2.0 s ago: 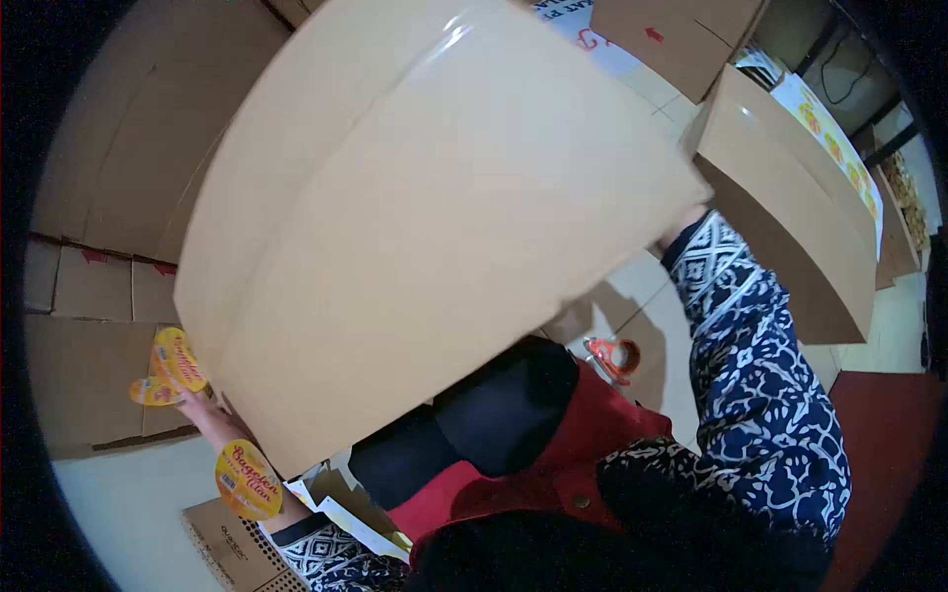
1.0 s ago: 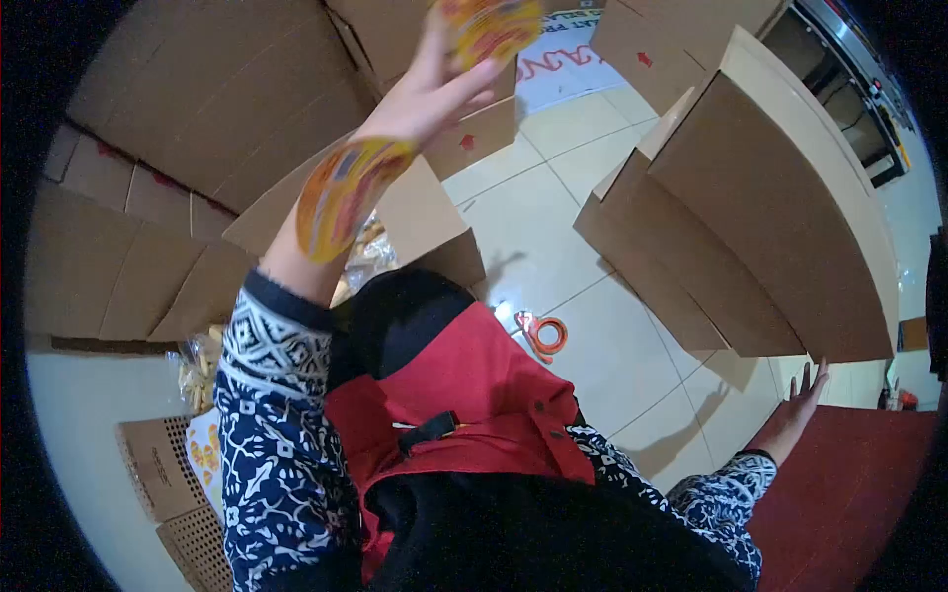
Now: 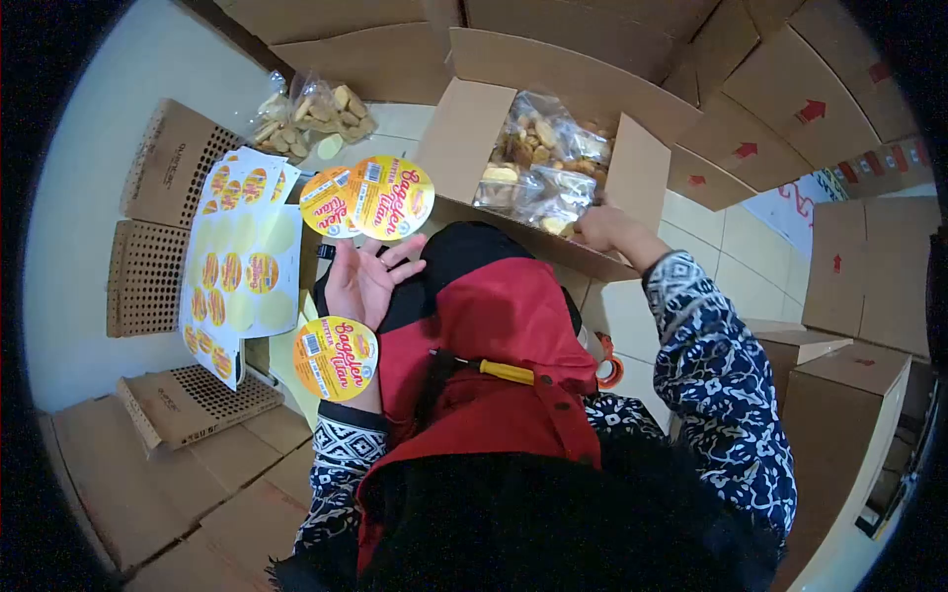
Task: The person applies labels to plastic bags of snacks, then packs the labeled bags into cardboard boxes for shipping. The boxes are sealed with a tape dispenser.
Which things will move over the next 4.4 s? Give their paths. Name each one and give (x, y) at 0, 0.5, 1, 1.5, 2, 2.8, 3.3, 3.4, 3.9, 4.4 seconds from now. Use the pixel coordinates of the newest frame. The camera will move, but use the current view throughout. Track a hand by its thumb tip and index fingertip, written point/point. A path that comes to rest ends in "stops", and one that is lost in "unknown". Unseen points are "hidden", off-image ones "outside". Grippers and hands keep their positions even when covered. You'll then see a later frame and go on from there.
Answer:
open cardboard box of snacks: (545, 163) (560, 165) (559, 158) (550, 157) (579, 160) (565, 114) stops
clear bag of biscuits: hidden (634, 238) (634, 238) (634, 238) (634, 238) (629, 233) (641, 230) (639, 233) (654, 237) (641, 242)
round yellow label: (390, 197) (399, 194) (420, 190) (408, 192) (402, 192) (425, 192) (432, 194) (428, 195) (424, 190) (379, 180)
round yellow label: (332, 203) (345, 190) (367, 177) (350, 184) (346, 185) (378, 165) (389, 164) (388, 166) (375, 173) (316, 192)
round yellow label: (335, 358) (330, 338) (339, 328) (327, 336) (331, 336) (350, 291) (358, 302) (355, 311) (348, 329) (345, 364)
left hand: (335, 240)/(382, 207) (336, 232)/(381, 203) (350, 223)/(391, 202) (346, 226)/(383, 195) (345, 227)/(379, 197) (358, 216)/(398, 192) (368, 212)/(400, 190) (365, 215)/(398, 189) (362, 221)/(393, 188) (342, 255)/(345, 193)
right hand: (586, 239)/(593, 239) (683, 271)/(687, 238) (648, 261)/(664, 230) (652, 245)/(657, 234) (709, 292)/(738, 265) (641, 239)/(637, 234) (647, 225)/(650, 227) (648, 218)/(650, 220) (678, 222)/(679, 218) (725, 268)/(730, 246)

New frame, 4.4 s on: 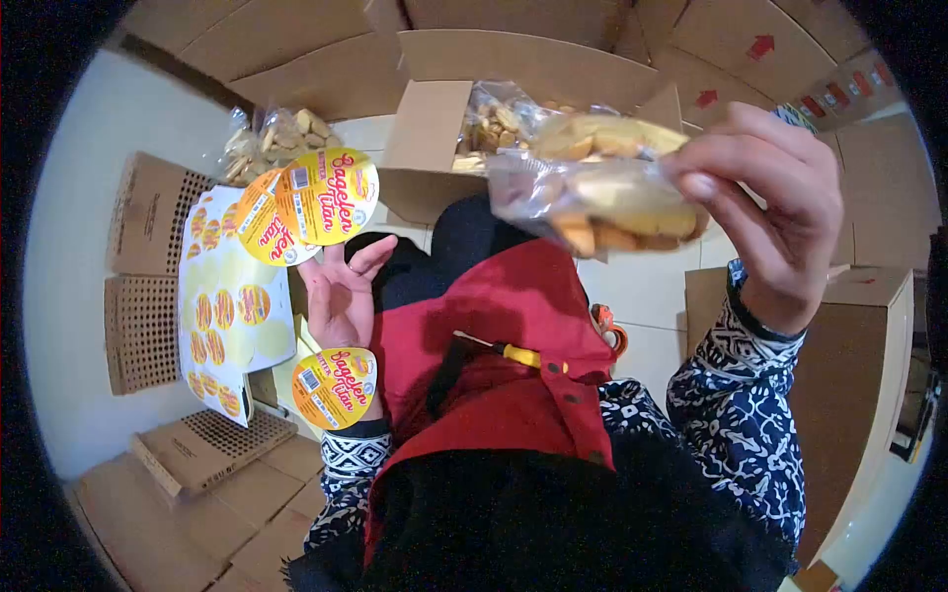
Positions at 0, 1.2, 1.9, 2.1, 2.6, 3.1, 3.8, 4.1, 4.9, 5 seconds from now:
clear bag of biscuits: (600, 185) (446, 278) (446, 278) (446, 278) (446, 278) (446, 278) (446, 278) (446, 278) (436, 264) (437, 264)
round yellow label: (332, 195) (337, 247) (336, 216) (254, 208) (372, 260) (327, 215) (384, 230) (387, 233) stops
round yellow label: (273, 219) (226, 236) (221, 262) (190, 279) (167, 306) (216, 253) (282, 219) (289, 216) (298, 211) (300, 209)
round yellow label: (333, 388) (300, 428) (311, 404) (280, 412) (266, 419) (309, 411) (320, 400) (325, 386) (330, 382) (334, 382)
left hand: (309, 276)/(301, 217) (285, 262)/(261, 224) (315, 272)/(283, 261) (270, 293)/(262, 262) (260, 292)/(244, 250) (317, 271)/(274, 256) (345, 258)/(303, 234) (346, 256)/(306, 233) (355, 259)/(314, 230) (356, 259)/(314, 230)
right hand: (689, 185)/(688, 163) (400, 257)/(391, 245) (391, 233)/(394, 162) (381, 245)/(389, 149) (384, 242)/(374, 223) (381, 249)/(374, 193) (417, 219)/(433, 225) (417, 217)/(431, 223) (423, 219)/(439, 222) (424, 221)/(443, 222)

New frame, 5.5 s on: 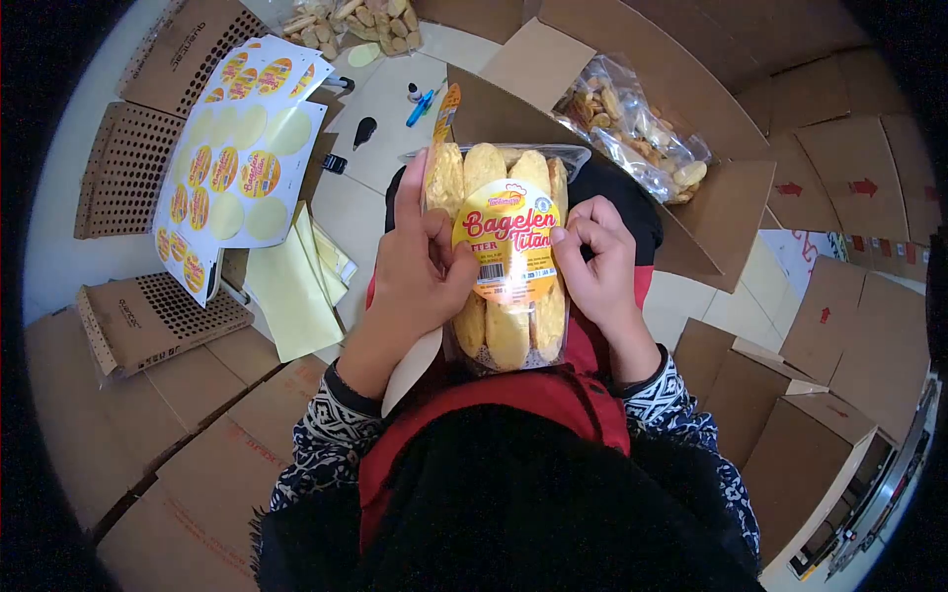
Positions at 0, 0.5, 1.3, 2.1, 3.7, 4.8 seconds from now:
round yellow label: (444, 121) (449, 121) (451, 126) (450, 132) (454, 151) (455, 152)
round yellow label: (412, 371) (417, 363) (419, 359) (418, 357) stops
left hand: (462, 246)/(413, 158) (453, 237)/(418, 159) (445, 230)/(419, 160) (444, 231)/(421, 161) (443, 228)/(432, 167) (444, 226)/(438, 163)

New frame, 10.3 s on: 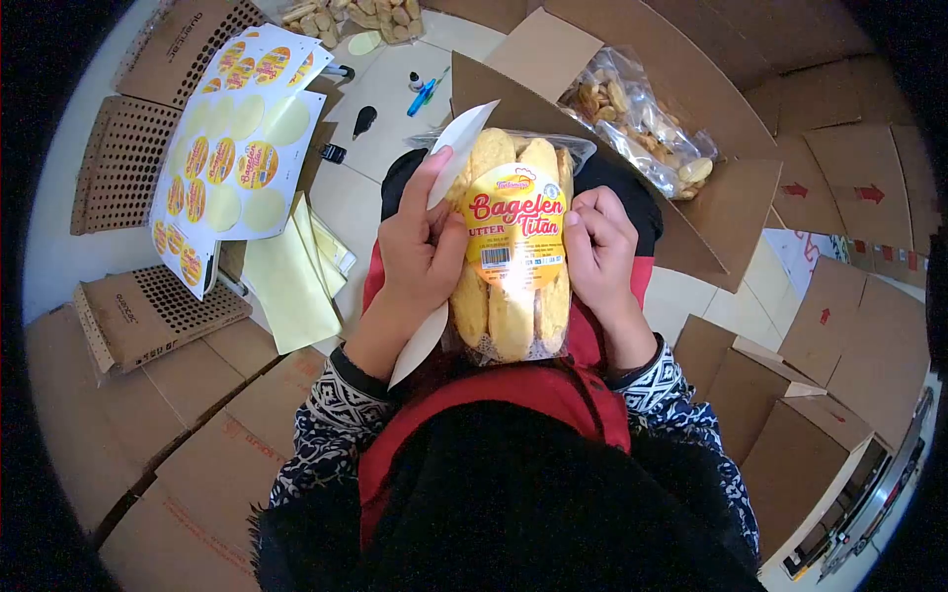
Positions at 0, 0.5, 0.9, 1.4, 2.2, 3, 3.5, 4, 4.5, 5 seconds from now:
clear bag of biscuits: (511, 247) (510, 248) (515, 248) (511, 248) (502, 293) (730, 391) (667, 348) stops
clear bag of biscuits: (693, 169) (693, 169) (693, 169) (693, 169) (693, 169) (693, 169) (693, 169) (693, 169) (687, 175) (791, 182)
round yellow label: (512, 225) (515, 227) (518, 227) (518, 230) (509, 303) (703, 394) hidden hidden hidden hidden
round yellow label: (461, 145) (460, 105) (445, 69) (386, 130) (325, 190) (403, 164) (438, 145) (454, 147) (471, 149) (467, 146)
round yellow label: (419, 343) (415, 344) (410, 312) (378, 369) (381, 369) (395, 360) (411, 344) (425, 338) (417, 334) (410, 335)
left hand: (449, 217)/(443, 157) (479, 206)/(435, 135) (489, 161)/(429, 86) (444, 214)/(407, 170) (402, 232)/(355, 194) (452, 229)/(416, 187) (473, 209)/(447, 181) (488, 216)/(460, 175) (494, 221)/(456, 154) (490, 220)/(449, 154)
right hand: (567, 215)/(574, 229) (570, 217)/(575, 228) (570, 218)/(576, 227) (585, 208)/(592, 203) (502, 210)/(492, 195) (731, 393)/(760, 340) (685, 333)/(722, 328) (662, 160)/(665, 145) (690, 178)/(693, 176) (832, 216)/(850, 229)

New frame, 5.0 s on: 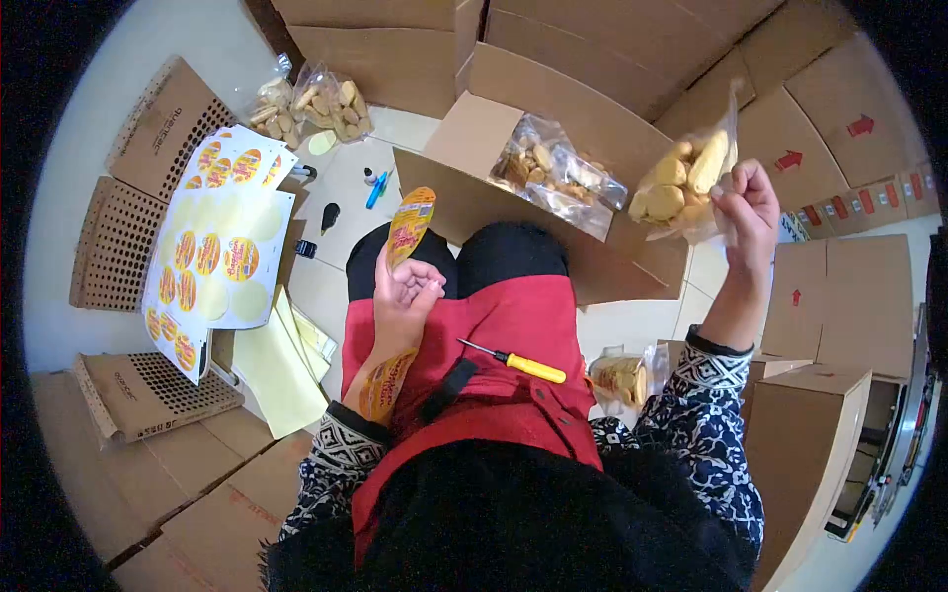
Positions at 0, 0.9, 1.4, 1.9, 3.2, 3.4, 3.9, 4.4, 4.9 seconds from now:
clear bag of biscuits: (684, 181) (478, 313) (472, 324) (465, 310) stops
round yellow label: (409, 226) (366, 294) (395, 269) (478, 369) (485, 364) (482, 344) (473, 322) stops
round yellow label: (385, 385) (373, 471) (347, 455) (389, 488) (377, 467) (374, 453) (369, 435) (383, 420) (393, 426)
left hand: (436, 282)/(397, 234) (431, 360)/(366, 303) (354, 377)/(384, 271) (476, 422)/(468, 344) (443, 365)/(425, 372) (444, 349)/(433, 355) (437, 317)/(436, 324) (437, 313)/(430, 322) (437, 320)/(413, 333)
right hand: (719, 191)/(739, 193) (505, 211)/(495, 201) (517, 288)/(524, 262) (522, 378)/(523, 374) (515, 373)/(516, 356) (515, 344)/(517, 345) (507, 314)/(509, 321) (505, 307)/(518, 318) (519, 305)/(533, 316)

